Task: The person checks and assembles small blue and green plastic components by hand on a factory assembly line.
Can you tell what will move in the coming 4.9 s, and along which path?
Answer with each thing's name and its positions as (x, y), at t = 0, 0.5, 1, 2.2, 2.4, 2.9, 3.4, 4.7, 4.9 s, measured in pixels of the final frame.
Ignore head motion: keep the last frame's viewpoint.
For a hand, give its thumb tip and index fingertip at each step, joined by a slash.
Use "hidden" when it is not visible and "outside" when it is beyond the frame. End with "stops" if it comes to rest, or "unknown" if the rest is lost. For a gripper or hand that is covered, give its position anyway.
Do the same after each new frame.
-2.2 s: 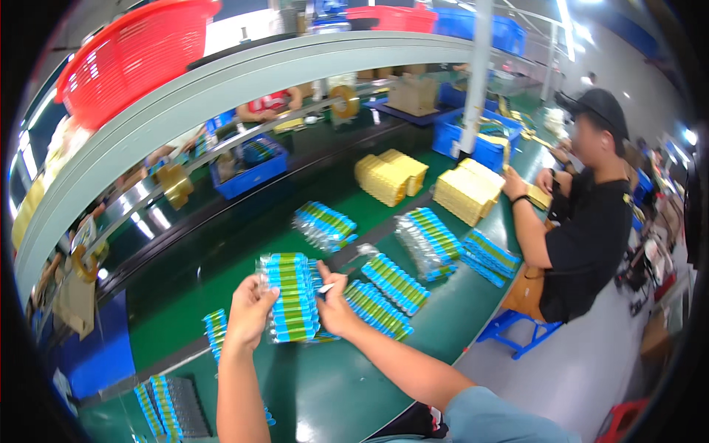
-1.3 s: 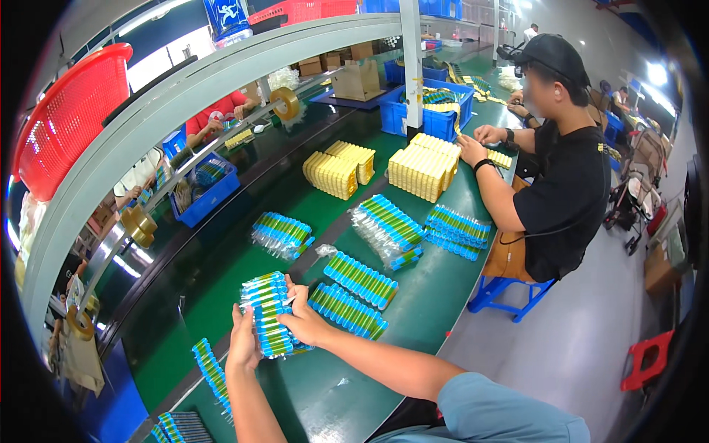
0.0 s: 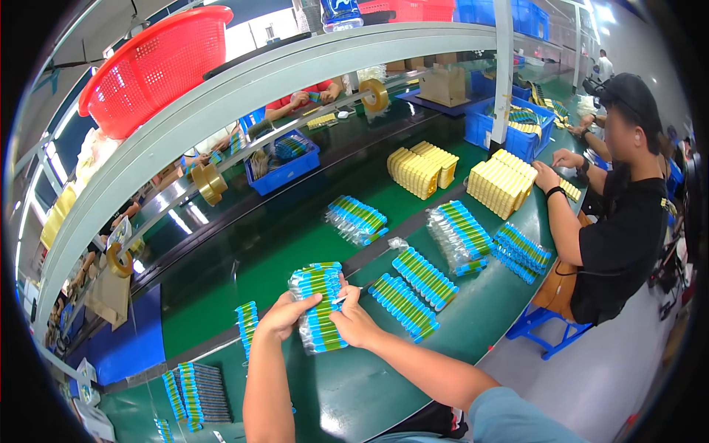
stack of bagged blue-green packs: (320, 307) (317, 308) (318, 310) (336, 308) (426, 304) (500, 295) (499, 296) (474, 274) (474, 274)
white-handled knife: (339, 299) (342, 299) (342, 299) (372, 282) (469, 274) (530, 275) (523, 293) (469, 277) (346, 328)
left hand: (321, 297)/(318, 287) (322, 308)/(312, 285) (322, 310)/(307, 287) (342, 323)/(298, 277) (434, 332)/(383, 271) (501, 300)/(471, 289) (509, 302)/(478, 299) (451, 353)/(433, 331) (299, 370)/(291, 362)
right hand: (335, 312)/(344, 293) (336, 314)/(343, 295) (326, 312)/(344, 293) (347, 306)/(362, 277) (440, 312)/(456, 269) (516, 297)/(526, 273) (525, 297)/(529, 286) (454, 294)/(457, 277) (362, 349)/(349, 337)

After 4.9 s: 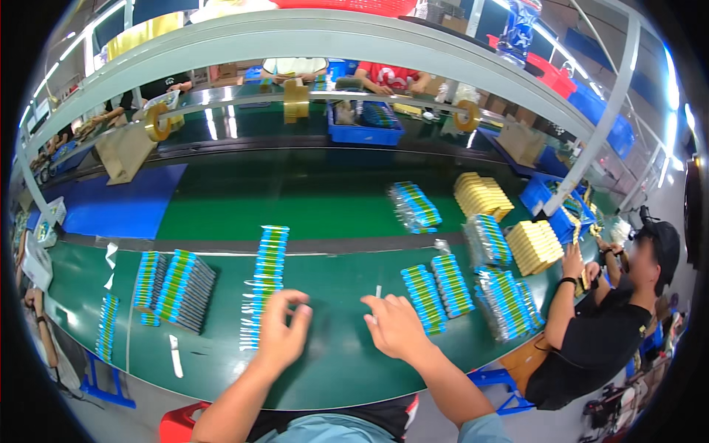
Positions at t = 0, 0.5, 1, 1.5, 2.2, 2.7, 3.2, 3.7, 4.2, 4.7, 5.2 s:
white-handled knife: (378, 292) (344, 297) (344, 297) (344, 297) (344, 297) (344, 297) (344, 297) (344, 297) (344, 297) (331, 301) (354, 311)
taped strip of blue-green pieces: (267, 282) (280, 306) (285, 325) (301, 342) (300, 332) (298, 337) (298, 345) (304, 333) (304, 335) (290, 333) (292, 324)
row of blue-green pieces: (424, 298) (424, 298) (424, 299) (311, 251) (294, 240) (294, 252) (308, 252) (290, 241) (296, 238) (282, 242) (289, 232)
left hand: (308, 312)/(305, 301) (280, 320)/(267, 296) (279, 325)/(274, 311) (295, 322)/(292, 300) (294, 323)/(291, 303) (295, 319)/(286, 299) (299, 319)/(290, 299) (294, 311)/(287, 290) (276, 302)/(273, 292) (290, 358)/(268, 323) (283, 343)/(272, 326)
right hand: (375, 319)/(371, 302) (389, 312)/(387, 282) (423, 299)/(438, 283) (303, 246)/(306, 232) (286, 239)/(288, 224) (299, 234)/(297, 228) (304, 209)/(313, 207) (418, 316)/(429, 310) (396, 312)/(409, 302) (349, 321)/(356, 311) (377, 318)/(377, 315)

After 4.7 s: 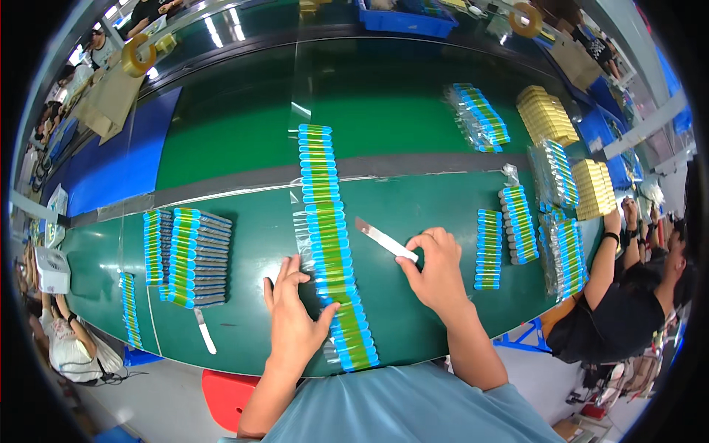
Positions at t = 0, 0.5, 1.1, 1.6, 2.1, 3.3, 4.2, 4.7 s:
white-handled knife: (387, 240) (418, 260) (416, 262) (370, 299) (361, 317) (386, 294) (412, 271) (392, 265)
taped strip of blue-green pieces: (337, 286) (338, 272) (334, 274) (339, 283) (353, 285) (325, 253) (328, 256) (322, 254)
row of blue-green pieces: (318, 164) (326, 149) (300, 163) (294, 159) (326, 158) (307, 139) (307, 143) (304, 145)
left hand: (336, 309)/(308, 272) (326, 290)/(313, 275) (335, 285)/(302, 249) (340, 321)/(324, 278) (348, 328)/(334, 275) (343, 305)/(330, 271) (329, 294)/(311, 265) (319, 281)/(288, 249)
right hand: (405, 260)/(413, 248) (441, 262)/(441, 259) (428, 264)/(427, 260) (392, 295)/(390, 292) (389, 317)/(382, 311) (407, 303)/(398, 295) (424, 281)/(412, 274) (404, 272)/(394, 281)

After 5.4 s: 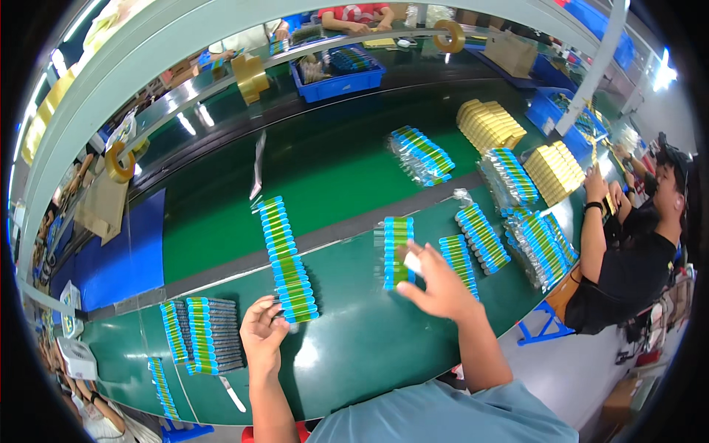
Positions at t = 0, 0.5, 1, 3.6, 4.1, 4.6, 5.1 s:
white-handled knife: (413, 262) (385, 297) (368, 340) (396, 284) (406, 288) (408, 288) (396, 276)
taped strip of blue-green pieces: (295, 288) (340, 323) (342, 360) (381, 299) (385, 299) stops
row of blue-green pieces: (276, 227) (299, 244) (308, 291) (301, 283) stops
left hand: (289, 322)/(271, 304) (342, 362)/(320, 343) (321, 349)/(287, 309) unknown
right hand: (403, 286)/(413, 254) (361, 323)/(378, 314) (374, 354)/(378, 349) (383, 287)/(391, 277) (386, 289)/(403, 286) (388, 288)/(404, 285) (394, 297)/(411, 279)

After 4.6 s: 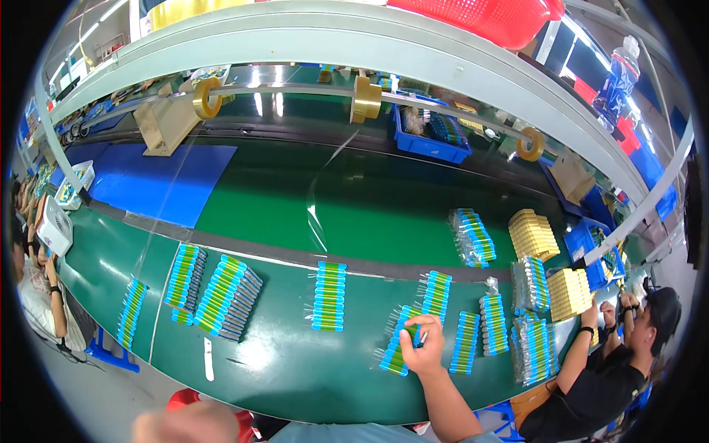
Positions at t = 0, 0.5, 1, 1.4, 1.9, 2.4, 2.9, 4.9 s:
white-handled knife: (422, 338) (414, 325) (404, 333) (411, 346) (410, 364) (407, 352) (424, 378) hidden
taped strip of blue-green pieces: (399, 341) (400, 340) (386, 356) (401, 362) (398, 369) (397, 364) (385, 370) hidden
short taped blue-green strip: (435, 295) (435, 295) (393, 306) (409, 308) (393, 332) (393, 330) (362, 320) (391, 331)
row of blue-green pieces: (329, 296) (329, 300) (338, 343) (343, 337) (328, 300) stops
right hand: (405, 332)/(420, 334) (405, 342)/(425, 332) (395, 366)/(417, 348) (403, 377)/(415, 356) (411, 390)/(417, 369) (399, 374)/(421, 355) (400, 373)/(422, 366) unknown

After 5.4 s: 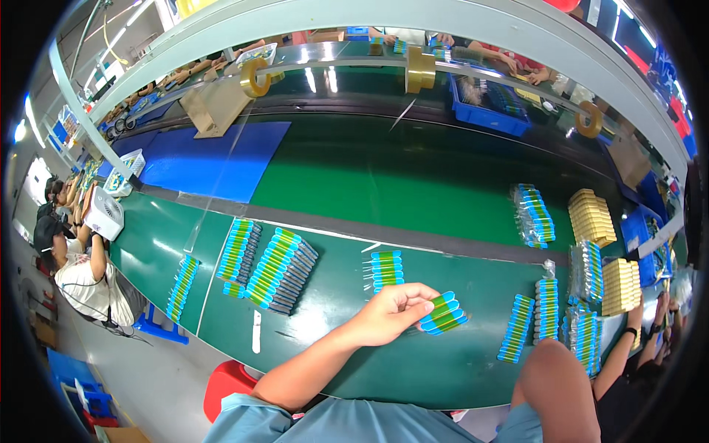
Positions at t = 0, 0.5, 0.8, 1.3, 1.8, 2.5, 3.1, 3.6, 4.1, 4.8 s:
white-handled knife: hidden (641, 334) (574, 291) (576, 296) (573, 327) (459, 344) stops
short taped blue-green strip: (441, 313) (435, 310) (452, 285) (468, 276) stops
row of blue-green pieces: (387, 274) (387, 274) (387, 274) (387, 274) (387, 274) (386, 285) (398, 334) stops
row of blue-green pieces: (516, 328) (516, 328) (516, 328) (516, 328) (516, 328) (516, 328) (519, 321) (515, 338) (426, 280) (407, 270)
left hand: (436, 304)/(447, 301) (427, 300)/(435, 295) (455, 269)/(461, 267) (477, 266)/(483, 252) (480, 316)/(487, 309) (388, 315)/(394, 295) (392, 359)/(404, 340) (398, 361)/(407, 340) (392, 361)/(402, 329) (390, 363)/(398, 332)

